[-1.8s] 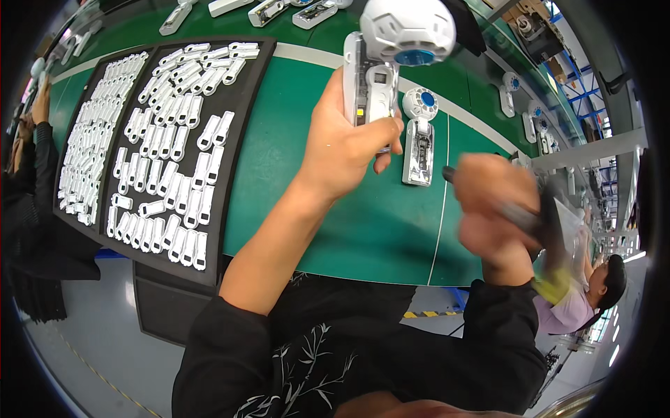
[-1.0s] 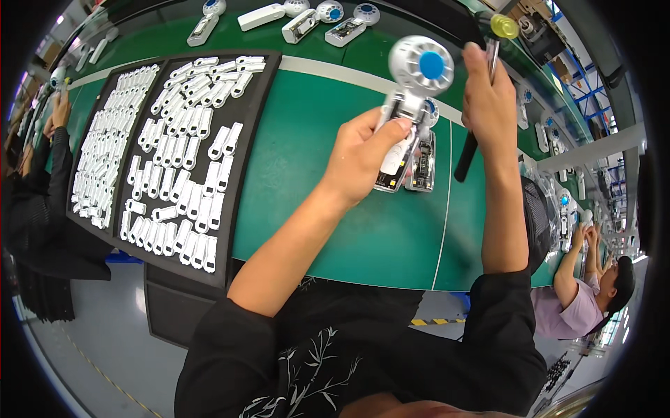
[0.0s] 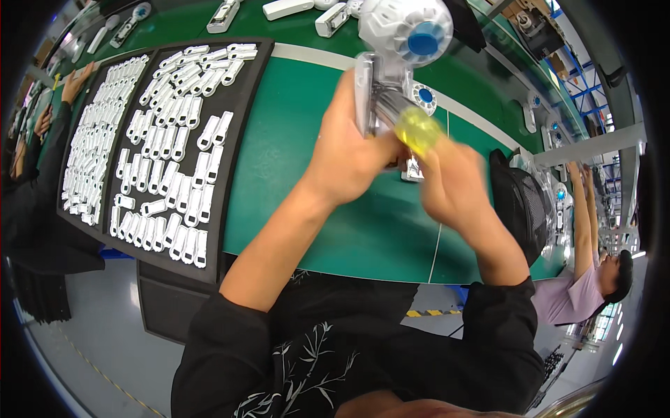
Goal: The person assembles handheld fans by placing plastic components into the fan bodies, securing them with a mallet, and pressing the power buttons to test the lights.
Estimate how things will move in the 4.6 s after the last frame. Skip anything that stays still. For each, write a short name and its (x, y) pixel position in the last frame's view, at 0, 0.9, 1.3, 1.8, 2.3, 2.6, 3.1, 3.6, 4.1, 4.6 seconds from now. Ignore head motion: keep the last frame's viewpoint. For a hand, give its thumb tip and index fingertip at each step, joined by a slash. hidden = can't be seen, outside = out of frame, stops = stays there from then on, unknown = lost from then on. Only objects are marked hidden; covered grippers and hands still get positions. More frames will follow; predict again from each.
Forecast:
mallet with yellow and black head: (427, 157) (457, 145) (459, 154) stops
white handheld fan with blue hub: (389, 73) (348, 73) (344, 84) (347, 87) (280, 76) (355, 108) (561, 115) (538, 120) stops
white handheld fan with blue hub: (336, 17) (336, 17) (336, 17) (336, 17) (336, 17) (336, 17) (336, 17) (505, 69) (513, 69) (467, 93)
left hand: (403, 130)/(388, 87) (375, 108)/(374, 68) (350, 104)/(374, 82) (355, 105)/(375, 80) (343, 107)/(362, 76) (395, 129)/(391, 95) (410, 132)/(403, 98) (413, 138)/(413, 105) (309, 284)/(473, 176) (483, 339)/(519, 192)
right hand: (449, 169)/(449, 191) (460, 145)/(467, 135) (459, 147)/(464, 137) (460, 146)/(465, 137) (459, 145)/(466, 136) (398, 162)/(376, 158) (503, 100)/(496, 108) (470, 75)/(482, 86) (489, 77)/(480, 74) (459, 111)/(439, 106)

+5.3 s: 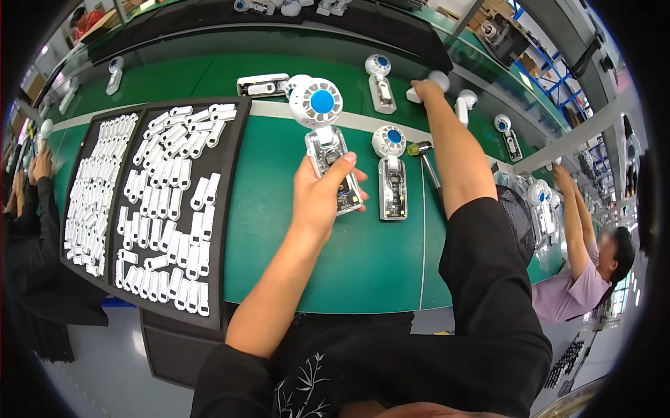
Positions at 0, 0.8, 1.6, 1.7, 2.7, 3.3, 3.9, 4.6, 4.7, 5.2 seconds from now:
mallet with yellow and black head: (431, 172) (431, 172) (431, 172) (431, 172) (431, 172) (440, 190) (495, 242) (413, 200) (461, 228) (339, 249)
white handheld fan with blue hub: (329, 149) (321, 154) (283, 131) (294, 128) (359, 140) (343, 138) (357, 145) (365, 149) (351, 146) (330, 157)
white handheld fan with blue hub: (428, 88) (510, 148) stops
small white plastic cover with window: hidden (218, 115) (327, 108) (392, 136) (370, 169) (345, 155) (360, 165) (359, 168) (353, 162) (334, 173)
left hand: (350, 152)/(345, 157) (367, 168)/(359, 154) (355, 158)/(324, 120) (362, 165)/(332, 118) (380, 185)/(344, 138) (369, 175)/(348, 148) (381, 194)/(369, 157) (379, 193)/(365, 162) (372, 179)/(358, 154) (321, 147)/(345, 144)
right hand: (410, 80)/(419, 86) (226, 116)/(233, 106) (345, 116)/(338, 108) (399, 134)/(392, 124) (368, 183)/(382, 152) (423, 161)/(432, 158) (440, 217)/(427, 230) (421, 218)/(422, 230) (443, 214)/(428, 232) (365, 216)/(365, 201)

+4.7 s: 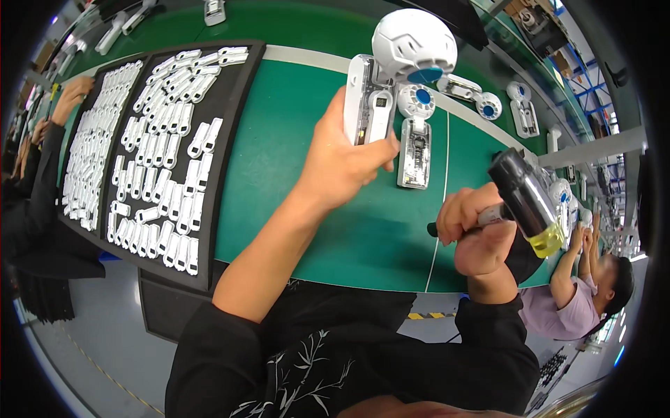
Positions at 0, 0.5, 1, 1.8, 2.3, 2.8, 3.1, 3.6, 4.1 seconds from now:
mallet with yellow and black head: (492, 214) (349, 214) stops
white handheld fan with blue hub: (383, 84) (333, 101) (356, 100) (366, 106) (351, 95) (358, 95) (372, 87) (473, 64) (541, 123)
small white plastic cover with window: (379, 115) (355, 125) (355, 117) (358, 123) (351, 119) (360, 127) (357, 125) hidden hidden
left hand: (399, 137)/(385, 107) (343, 92)/(371, 93) (347, 114)/(371, 97) (352, 121)/(374, 101) (344, 118)/(370, 96) (355, 128)/(374, 98) (353, 123)/(370, 99) (408, 125)/(410, 110) unknown
right hand: (476, 194)/(453, 211) (384, 180)/(386, 163) (364, 208)/(362, 198) (362, 211)/(360, 201) (365, 208)/(363, 198) (366, 208)/(363, 196) (370, 208)/(367, 192) (479, 72)/(469, 92) (446, 89)/(451, 78)

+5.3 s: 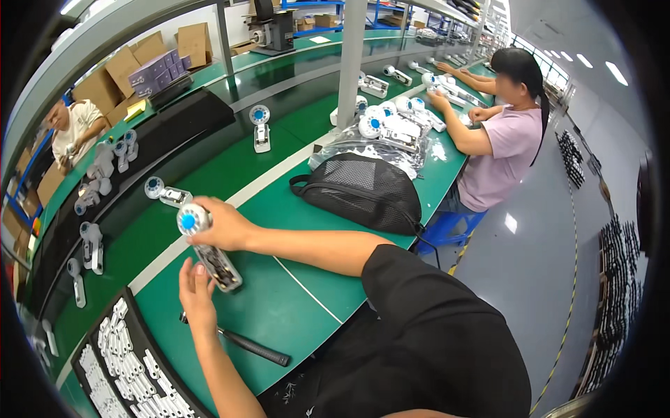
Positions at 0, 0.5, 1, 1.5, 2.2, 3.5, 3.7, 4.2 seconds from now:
mallet with yellow and black head: (232, 338) (232, 338) (232, 338) (232, 338) (232, 338) (232, 338) (232, 338) (190, 271)
white handheld fan with blue hub: (208, 249) (131, 270) (137, 284) (135, 289) (144, 283) (142, 277) (132, 283) (114, 299)
small white plastic cover with window: hidden hidden hidden (142, 359) (184, 248) (168, 273) (165, 280) (145, 290)
left hand: (193, 267)/(189, 257) (170, 272)/(165, 266) (184, 257)/(178, 263) (177, 258)/(173, 262) (187, 257)/(181, 257) (193, 274)/(153, 268) (179, 280)/(153, 271) (156, 289)/(139, 282)
right hand: (191, 240)/(195, 198) (95, 308)/(89, 296) (156, 364)/(153, 365) (159, 363)/(158, 361) (172, 236)/(166, 239) (174, 278)/(165, 263) (180, 276)/(184, 274) (182, 249)/(192, 262)

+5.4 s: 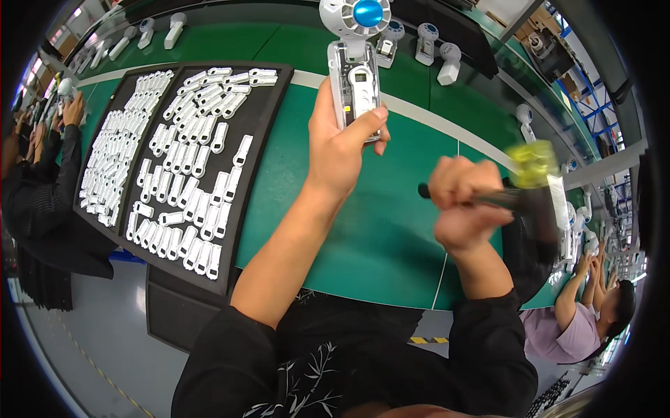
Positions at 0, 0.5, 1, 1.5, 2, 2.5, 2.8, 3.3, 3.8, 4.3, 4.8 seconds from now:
mallet with yellow and black head: (492, 198) (489, 183) (490, 136) (490, 126) (460, 160) (496, 208) (490, 184) (435, 177) (413, 172) stops
white handheld fan with blue hub: (355, 68) (355, 69) (384, 94) (413, 131) (371, 69) (378, 69) (359, 69) (318, 77) (254, 92) (256, 88) (247, 86)
small white plastic cover with window: (362, 92) (357, 92) (385, 122) (423, 163) (381, 113) (381, 111) (371, 109) (370, 105) (332, 128) (337, 130) (335, 118)
left hand: (378, 114)/(366, 86) (382, 114)/(368, 87) (400, 121)/(395, 102) (438, 184)/(435, 134) (395, 131)/(366, 74) (393, 135)/(366, 64) (386, 131)/(365, 75) (380, 138)/(373, 83) (341, 107)/(357, 87) (344, 113)/(364, 95) (321, 88)/(349, 88)
right hand: (435, 153)/(419, 169) (442, 156)/(430, 179) (461, 141)/(453, 113) (474, 90)/(465, 89) (482, 168)/(453, 180) (468, 191)/(444, 197) (441, 160)/(433, 178) (411, 140)/(413, 142) (394, 128)/(397, 123) (388, 126)/(390, 123) (372, 129)/(362, 139)

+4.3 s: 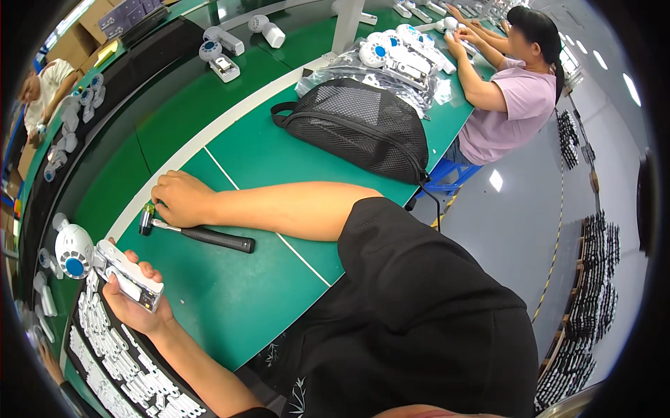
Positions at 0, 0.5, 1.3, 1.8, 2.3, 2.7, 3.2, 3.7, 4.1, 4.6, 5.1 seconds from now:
white handheld fan with blue hub: (110, 266) (106, 273) (172, 112) (184, 112) (191, 97) (189, 116) (206, 66) stops
white handheld fan with blue hub: (45, 295) (45, 295) (45, 295) (45, 295) (45, 295) (45, 295) (45, 295) (45, 295) (45, 295) (71, 231) (21, 245)
small white plastic cover with window: (126, 283) (117, 280) (123, 181) (119, 193) (131, 169) (151, 166) hidden hidden hidden hidden hidden
left hand: (112, 276)/(112, 240) (96, 276)/(107, 245) (120, 255)/(125, 223) (120, 255)/(128, 224) (121, 250)/(129, 220) (124, 252)/(131, 222) (122, 252)/(131, 224) (141, 216)/(145, 211) (81, 236)/(70, 235) (77, 219)/(79, 226) (74, 178)/(82, 177)
right hand: (161, 208)/(160, 203) (127, 265)/(140, 265) (120, 184)/(115, 186) (120, 193)/(111, 202) (132, 161)/(127, 187) (150, 157)/(147, 176) (167, 149)/(169, 135) (157, 188)/(161, 184) (157, 195)/(161, 193) (145, 205)/(149, 203) (161, 162)/(157, 160)

